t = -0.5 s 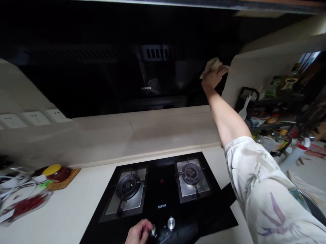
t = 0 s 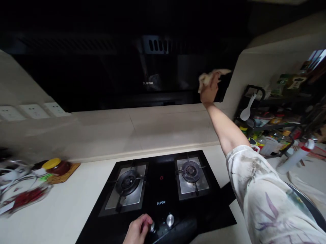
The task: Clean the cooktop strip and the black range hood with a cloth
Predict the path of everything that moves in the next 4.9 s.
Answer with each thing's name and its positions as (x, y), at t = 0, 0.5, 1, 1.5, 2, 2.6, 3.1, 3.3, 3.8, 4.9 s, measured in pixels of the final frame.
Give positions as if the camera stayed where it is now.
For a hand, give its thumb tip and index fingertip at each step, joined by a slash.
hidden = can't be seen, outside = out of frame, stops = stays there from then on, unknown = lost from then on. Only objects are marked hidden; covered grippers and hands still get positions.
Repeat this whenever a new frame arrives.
beige cloth: (211, 77) (187, 95) (215, 95) (214, 91) (194, 102) (172, 114) (219, 67) (187, 63) (154, 93) (120, 105)
left hand: (151, 224)/(151, 228) (156, 222)/(156, 225) (153, 225)/(153, 229) (154, 225)/(155, 226) (154, 227)/(154, 230) (157, 224)/(157, 228) (150, 228)/(150, 232) (147, 231)/(147, 235) (136, 243)/(140, 243) outside
right hand: (206, 83)/(212, 75) (178, 96)/(178, 92) (209, 98)/(213, 96) (209, 91)/(209, 93) unknown

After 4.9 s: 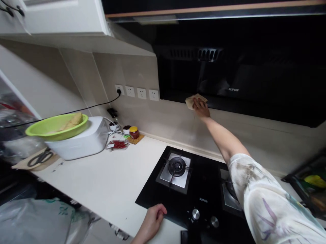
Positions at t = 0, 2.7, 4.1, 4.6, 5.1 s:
beige cloth: (194, 101) hidden (172, 47) (269, 45) outside
left hand: (163, 215)/(165, 217) (145, 189)/(147, 190) (155, 186)/(156, 188) (171, 190)/(171, 192) (185, 196)/(185, 197)

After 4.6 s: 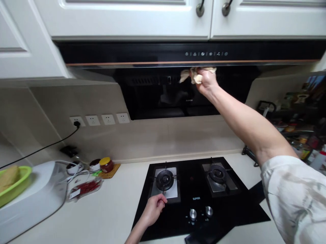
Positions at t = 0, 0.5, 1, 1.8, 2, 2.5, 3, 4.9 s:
beige cloth: (195, 75) (274, 71) (271, 64) (264, 52) (262, 47) (146, 46) (66, 50) (210, 77)
left hand: (165, 202)/(166, 204) (179, 200)/(179, 203) (165, 207)/(166, 209) (176, 199)/(176, 201) (175, 197)/(174, 201) (157, 202)/(157, 206) (146, 209)/(146, 213) (176, 201)/(174, 208)
right hand: (195, 63)/(201, 68) (269, 56)/(274, 61) unknown

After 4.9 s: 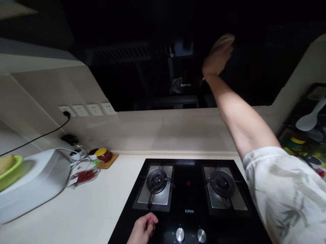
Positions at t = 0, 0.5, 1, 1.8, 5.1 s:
beige cloth: (223, 43) (169, 60) (197, 50) (110, 63) hidden
left hand: (158, 221)/(156, 226) (157, 214)/(155, 220) (153, 216)/(152, 222) (139, 220)/(140, 225) (127, 226)/(128, 231)
right hand: (222, 52)/(231, 41) (174, 64)/(170, 60) (198, 59)/(203, 50) (116, 66)/(113, 60) unknown

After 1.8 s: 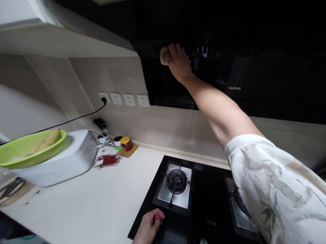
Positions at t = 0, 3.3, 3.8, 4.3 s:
left hand: (165, 215)/(163, 220) (154, 219)/(152, 223) (170, 219)/(168, 221) (178, 221)/(174, 223)

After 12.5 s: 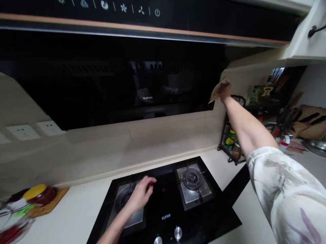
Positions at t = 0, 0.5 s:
beige cloth: (219, 89) (212, 92)
left hand: (152, 184)/(155, 181) (166, 108)/(159, 92)
right hand: (224, 82)/(222, 85) (214, 87)/(213, 87)

